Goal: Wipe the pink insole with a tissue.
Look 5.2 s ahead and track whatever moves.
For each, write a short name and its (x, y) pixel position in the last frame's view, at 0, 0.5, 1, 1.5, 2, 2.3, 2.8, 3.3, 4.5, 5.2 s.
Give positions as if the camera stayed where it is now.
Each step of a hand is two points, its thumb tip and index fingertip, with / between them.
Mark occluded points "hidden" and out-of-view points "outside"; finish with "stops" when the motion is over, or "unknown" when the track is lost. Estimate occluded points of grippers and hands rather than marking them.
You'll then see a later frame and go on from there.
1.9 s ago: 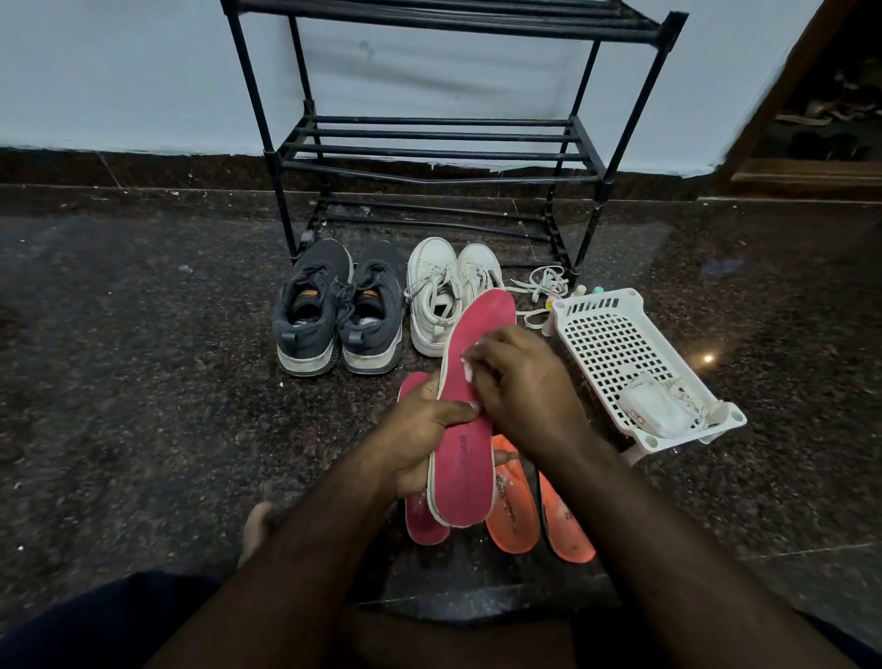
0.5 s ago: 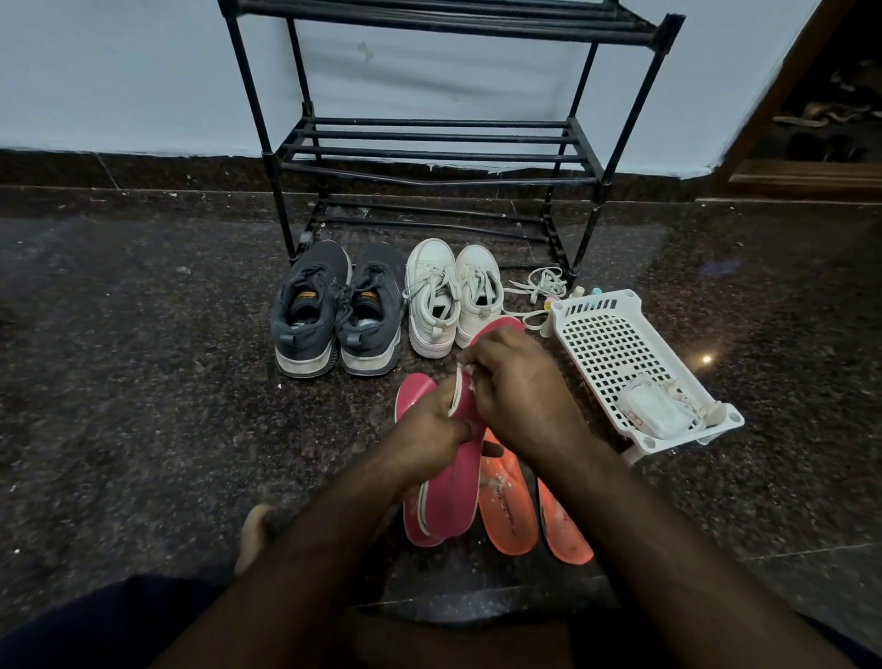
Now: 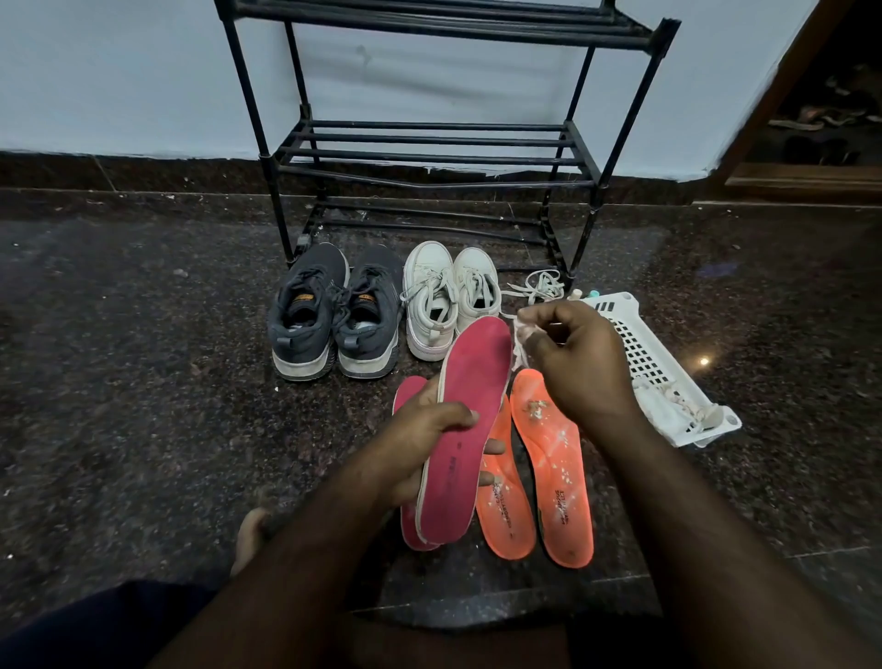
pink insole with dark lettering: (462, 430) (459, 437) (461, 441) (444, 434) (350, 456) (344, 478) (343, 485) (336, 456) stops
pink insole with white streaks: (411, 463) (411, 463) (411, 463) (411, 463) (411, 463) (411, 463) (411, 463) (411, 463) (439, 440) (448, 471)
crumpled white tissue: (524, 332) (467, 361) (462, 359) (430, 413) (491, 419) (489, 429) (491, 430) (497, 424) (503, 378) (484, 364)
left hand: (482, 419)/(486, 383) (444, 362)/(496, 402) (439, 363)/(501, 406) (399, 344)/(480, 371) (345, 434)/(348, 434) (330, 454)/(332, 446) (329, 453)/(317, 426) (387, 446)/(383, 439) (428, 412)/(448, 411) (410, 360)/(487, 393)
right hand: (527, 326)/(520, 317) (480, 365)/(469, 357) (475, 360)/(461, 345) (437, 409)/(421, 400) (496, 416)/(492, 401) (498, 427)/(490, 410) (496, 426)/(489, 412) (505, 422)/(493, 408) (508, 376)/(500, 357) (493, 358)/(485, 345)

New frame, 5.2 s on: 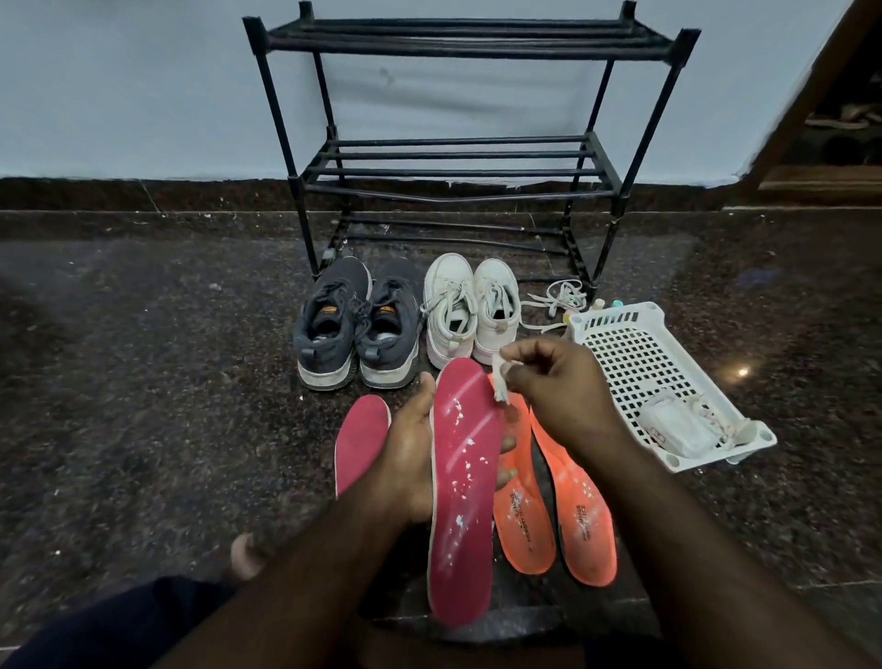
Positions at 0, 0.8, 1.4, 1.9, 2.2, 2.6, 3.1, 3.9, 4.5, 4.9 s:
pink insole with white streaks: (464, 483) (467, 484) (466, 482) (466, 481) (459, 483) (457, 477) (458, 460) (450, 431) (443, 421) (445, 424)
crumpled white tissue: (500, 377) (473, 392) (473, 380) (467, 381) (444, 413) (449, 424) (473, 404) (448, 425) (464, 409) (447, 422)
left hand: (428, 372)/(504, 405) (437, 372)/(502, 395) (431, 373)/(498, 398) (434, 369)/(498, 392) (431, 371)/(491, 394) (420, 366)/(491, 395) (414, 357)/(490, 378) (417, 365)/(483, 388) (401, 358)/(477, 375) (407, 364)/(483, 389)
right hand: (509, 370)/(502, 358) (491, 381)/(476, 375) (495, 379)/(471, 361) (475, 389)/(461, 380) (456, 419)/(438, 416) (454, 417)/(440, 415) (471, 394)/(463, 390) (453, 422)/(441, 422) (461, 401)/(457, 386) (446, 417)/(436, 410)

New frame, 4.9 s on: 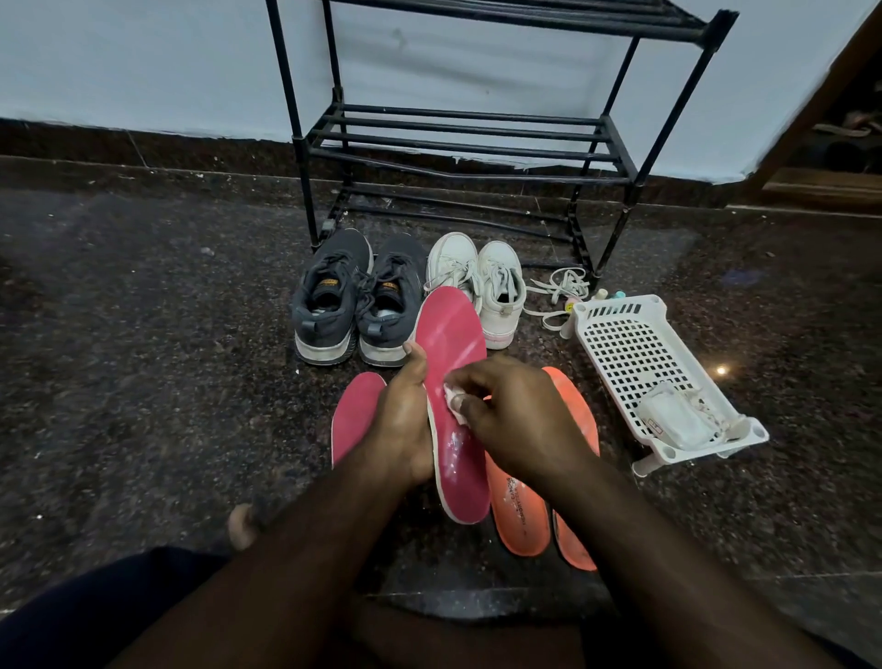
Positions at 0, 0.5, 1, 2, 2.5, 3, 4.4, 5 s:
pink insole with white streaks: (452, 406) (442, 389) (423, 377) (443, 356) (445, 361) (450, 368) (479, 435) (476, 448)
crumpled white tissue: (456, 403) (451, 407) (437, 424) (472, 385) (452, 420) (481, 384) (491, 347) (464, 378)
left hand: (415, 342)/(493, 371) (397, 330)/(471, 357) (375, 321)/(447, 338) (409, 338)/(482, 355) (406, 342)/(467, 364) (429, 345)/(483, 349) (472, 359)/(529, 378) (456, 348)/(512, 363)
right hand: (456, 398)/(445, 390) (454, 410)/(440, 403) (440, 417)/(427, 410) (471, 379)/(468, 360) (453, 422)/(431, 417) (484, 382)/(481, 352) (502, 350)/(495, 343) (471, 379)/(461, 378)

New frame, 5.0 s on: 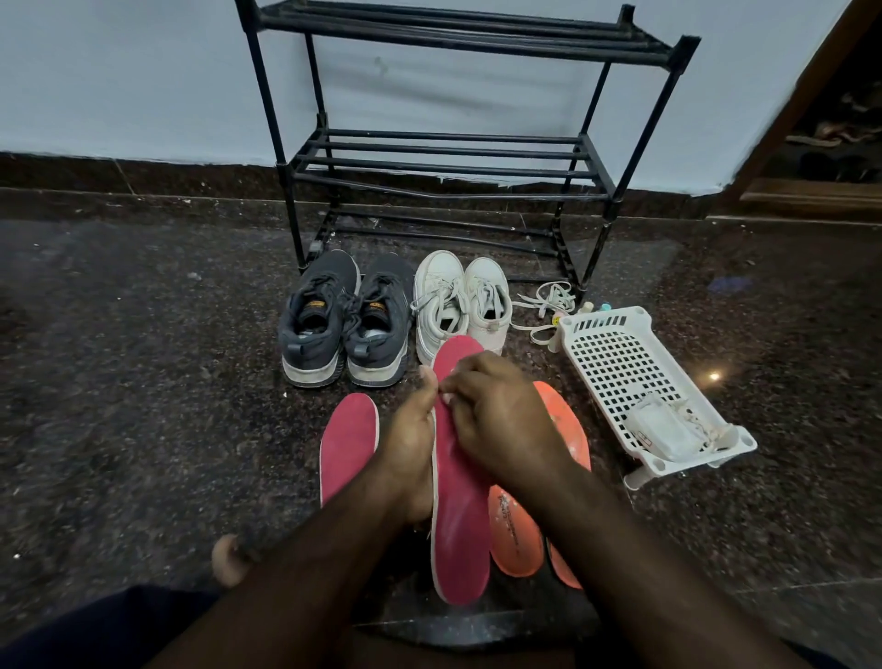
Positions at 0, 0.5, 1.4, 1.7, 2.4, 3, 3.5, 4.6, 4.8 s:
pink insole with white streaks: (462, 469) (471, 473) (460, 464) (463, 448) (461, 441) (469, 443) (476, 447) (468, 451) (462, 450)
crumpled white tissue: (448, 397) (486, 354) (452, 382) (467, 366) (450, 382) (481, 361) (513, 331) (471, 365) (456, 379)
left hand: (439, 368)/(495, 381) (446, 373)/(506, 393) (444, 371)/(495, 376) (443, 372)/(499, 369) (443, 373)/(496, 382) (443, 370)/(504, 389) (456, 372)/(513, 402) (451, 374)/(507, 396) (448, 372)/(501, 393)
right hand: (455, 398)/(446, 398) (500, 364)/(490, 359) (461, 385)/(450, 376) (483, 373)/(469, 355) (462, 386)/(450, 379) (489, 363)/(480, 355) (518, 334)/(511, 316) (480, 368)/(470, 344) (468, 381)/(462, 372)

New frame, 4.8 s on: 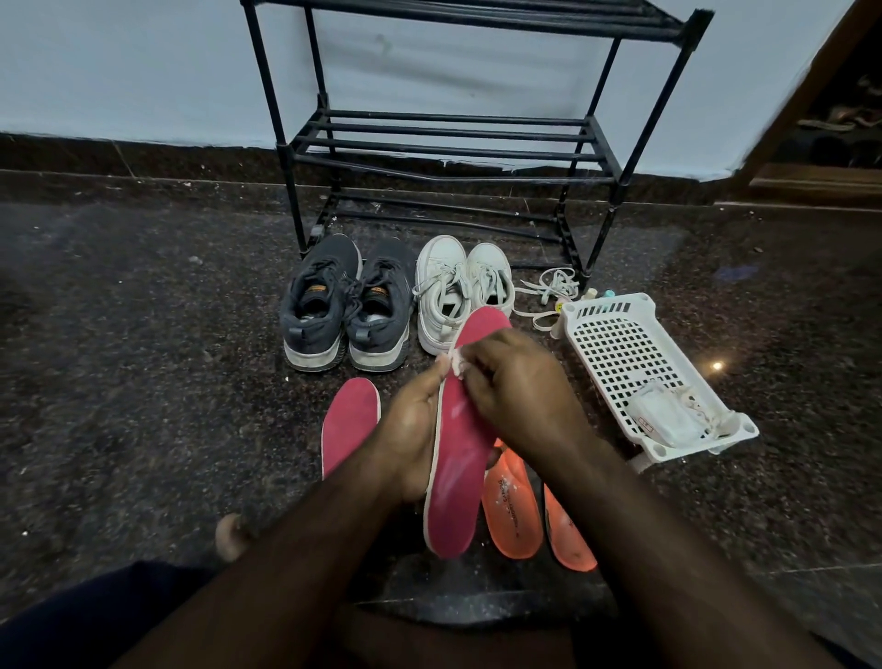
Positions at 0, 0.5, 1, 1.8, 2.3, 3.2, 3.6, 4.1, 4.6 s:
pink insole with white streaks: (463, 433) (467, 431) (463, 415) (458, 413) stops
crumpled white tissue: (458, 363) (490, 339) (502, 331) (480, 359) (468, 368) (459, 382) (458, 386) (438, 402) (442, 400)
left hand: (450, 356)/(503, 377) (449, 355)/(507, 379) (435, 342)/(508, 375) (447, 349)/(483, 362) (444, 348)/(488, 372) (432, 358)/(486, 368) (433, 357)/(486, 364) (425, 360)/(484, 386) (419, 357)/(484, 381)
right hand: (469, 365)/(464, 356) (502, 342)/(498, 335) (515, 329)/(503, 318) (495, 361)/(484, 355) (483, 371)/(472, 365) (472, 397)/(460, 381) (469, 391)/(459, 383) (447, 397)/(444, 396) (456, 399)/(443, 400)

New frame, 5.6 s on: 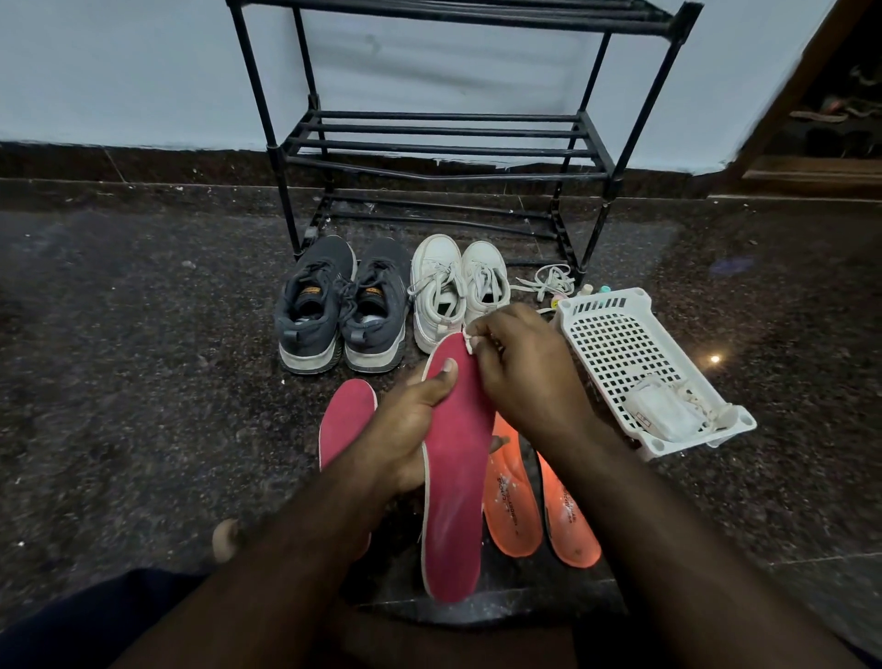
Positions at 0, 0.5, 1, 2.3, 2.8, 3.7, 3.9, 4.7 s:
pink insole with white streaks: (456, 463) (454, 466) (460, 469) (454, 441) (452, 411) (445, 414) (449, 414) (453, 415)
crumpled white tissue: (470, 341) (470, 348) (465, 343) (467, 356) (482, 335) (445, 367) (463, 355) (472, 345)
left hand: (465, 363)/(482, 358) (459, 357)/(475, 360) (462, 360)/(481, 357) (434, 340)/(482, 359) (426, 340)/(490, 363) (401, 334)/(484, 357) (405, 334)/(491, 354) (415, 334)/(492, 359)
right hand: (487, 341)/(476, 334) (484, 347)/(479, 343) (479, 341)/(475, 336) (466, 354)/(464, 342) (497, 336)/(481, 324) (454, 382)/(441, 377) (472, 361)/(461, 357) (480, 354)/(467, 337)

